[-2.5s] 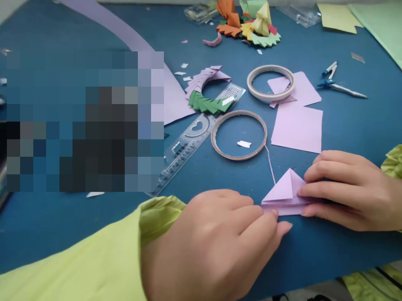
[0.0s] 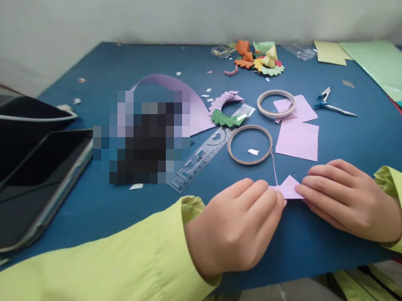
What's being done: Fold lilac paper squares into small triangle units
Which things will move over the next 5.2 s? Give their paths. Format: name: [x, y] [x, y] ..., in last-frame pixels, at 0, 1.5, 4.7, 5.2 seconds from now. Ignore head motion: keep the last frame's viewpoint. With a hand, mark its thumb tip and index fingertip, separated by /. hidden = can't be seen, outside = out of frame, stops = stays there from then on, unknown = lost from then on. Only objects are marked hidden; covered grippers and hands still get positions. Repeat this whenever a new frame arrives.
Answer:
folded lilac paper triangle: [289, 189] [298, 232] [295, 185] [298, 173]
left hand: [282, 209]/[281, 204] [301, 205]/[284, 249] [255, 239]/[269, 235] [274, 195]/[278, 187]
right hand: [306, 198]/[298, 191] [304, 215]/[320, 230] [301, 193]/[323, 199] [308, 176]/[325, 187]

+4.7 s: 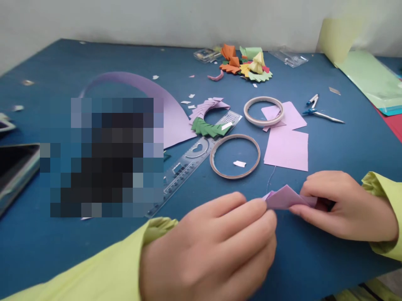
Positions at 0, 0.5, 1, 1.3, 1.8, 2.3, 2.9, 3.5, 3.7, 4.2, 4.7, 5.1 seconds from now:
folded lilac paper triangle: [287, 199] [290, 186] [283, 196] [280, 195] [285, 197] [285, 197] [285, 197] [285, 197] [285, 196] [284, 198] [284, 199] [284, 195]
left hand: [243, 267]/[260, 258] [263, 217]/[268, 207] [264, 201]/[264, 207] [253, 207]/[262, 211] [263, 237]/[276, 216] [273, 244]/[280, 216] [258, 254]/[278, 229] [263, 256]/[280, 228] [258, 259]/[281, 226] [269, 217]/[273, 219] [259, 250]/[277, 228] [264, 206]/[264, 216]
right hand: [293, 209]/[316, 214] [301, 189]/[318, 200] [298, 197]/[312, 203] [302, 204]/[295, 188] [316, 204]/[304, 194] [304, 220]/[293, 204] [308, 228]/[294, 208] [305, 262]/[294, 192] [303, 264]/[292, 192] [313, 219]/[295, 196] [326, 237]/[300, 216] [305, 203]/[307, 205]

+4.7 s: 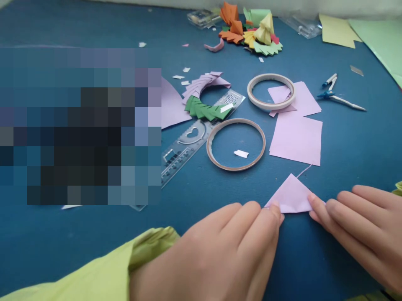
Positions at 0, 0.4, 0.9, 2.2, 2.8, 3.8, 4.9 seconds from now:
left hand: [264, 260]/[282, 228] [270, 205]/[268, 213] [268, 198]/[265, 209] [270, 200]/[268, 217] [269, 199]/[268, 217] [267, 213]/[275, 202] [287, 275]/[294, 225]
right hand: [340, 243]/[309, 216] [315, 202]/[316, 204] [315, 199]/[319, 201] [310, 193]/[317, 200] [315, 201]/[317, 202] [317, 193]/[324, 199] [320, 204]/[303, 196]

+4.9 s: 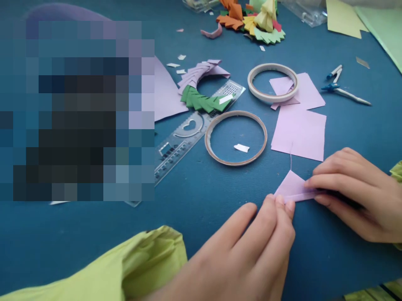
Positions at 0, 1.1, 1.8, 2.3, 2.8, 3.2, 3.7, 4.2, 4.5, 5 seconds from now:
folded lilac paper triangle: [293, 189] [295, 194] [294, 191] [296, 188] [297, 188] [301, 188] [299, 188] [293, 193] [295, 188] [314, 218]
left hand: [288, 270]/[295, 220] [279, 259]/[291, 228] [281, 256]/[295, 226] [283, 247]/[299, 213] [281, 250]/[299, 215] [287, 250]/[296, 215] [285, 254]/[297, 218] unknown
right hand: [323, 200]/[306, 192] [322, 201]/[316, 206] [318, 198]/[318, 205] [318, 190]/[319, 196] [313, 183]/[316, 192] [313, 256]/[298, 226] [313, 238]/[303, 202] [318, 223]/[317, 190] [314, 200]/[311, 185] [321, 209]/[326, 215]

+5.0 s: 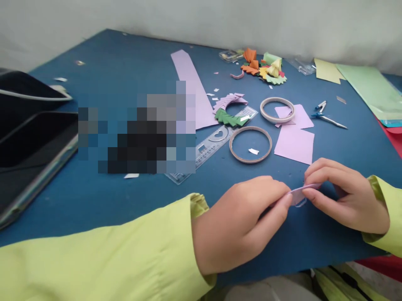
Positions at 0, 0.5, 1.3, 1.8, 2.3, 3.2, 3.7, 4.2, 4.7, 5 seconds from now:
folded lilac paper triangle: [299, 195] [285, 168] [279, 159] [276, 155] [283, 164] [282, 165] [280, 160] [281, 163] [282, 165] [286, 170]
left hand: [287, 197]/[287, 216] [279, 166]/[275, 201] [272, 158]/[267, 191] [267, 156]/[265, 185] [271, 165]/[267, 196] [268, 169]/[264, 201] [265, 165]/[260, 198] [267, 165]/[262, 197] [267, 168]/[259, 201] [265, 176]/[258, 203]
right hand: [304, 190]/[307, 192] [280, 172]/[284, 168] [292, 181]/[296, 190] [292, 178]/[291, 179] [298, 178]/[299, 185] [301, 176]/[308, 191] [295, 175]/[296, 179] [295, 189]/[290, 167] [303, 167]/[301, 192] [292, 179]/[296, 204]

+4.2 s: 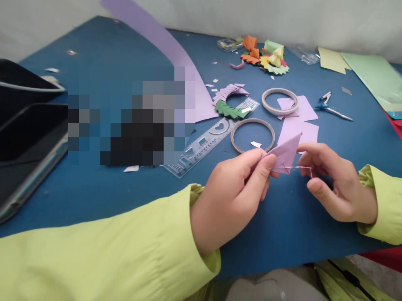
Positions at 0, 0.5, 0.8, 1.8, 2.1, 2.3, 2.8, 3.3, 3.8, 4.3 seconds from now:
folded lilac paper triangle: [286, 155] [287, 157] [292, 162] [290, 161] [289, 159] [288, 160] [301, 172] [295, 165] stops
left hand: [271, 157]/[266, 190] [272, 160]/[264, 194] [269, 168]/[262, 196] [271, 166]/[267, 189] [270, 166]/[265, 189] [269, 165]/[265, 189] [277, 180]/[275, 194] [275, 172]/[273, 189] stops
right hand: [301, 182]/[295, 159] [310, 159]/[307, 185] [298, 171]/[302, 197] [294, 178]/[293, 176] [296, 179]/[296, 179] [295, 176]/[295, 179] [305, 183]/[307, 200] [300, 177]/[300, 189] [299, 179]/[296, 185] [301, 181]/[295, 183]

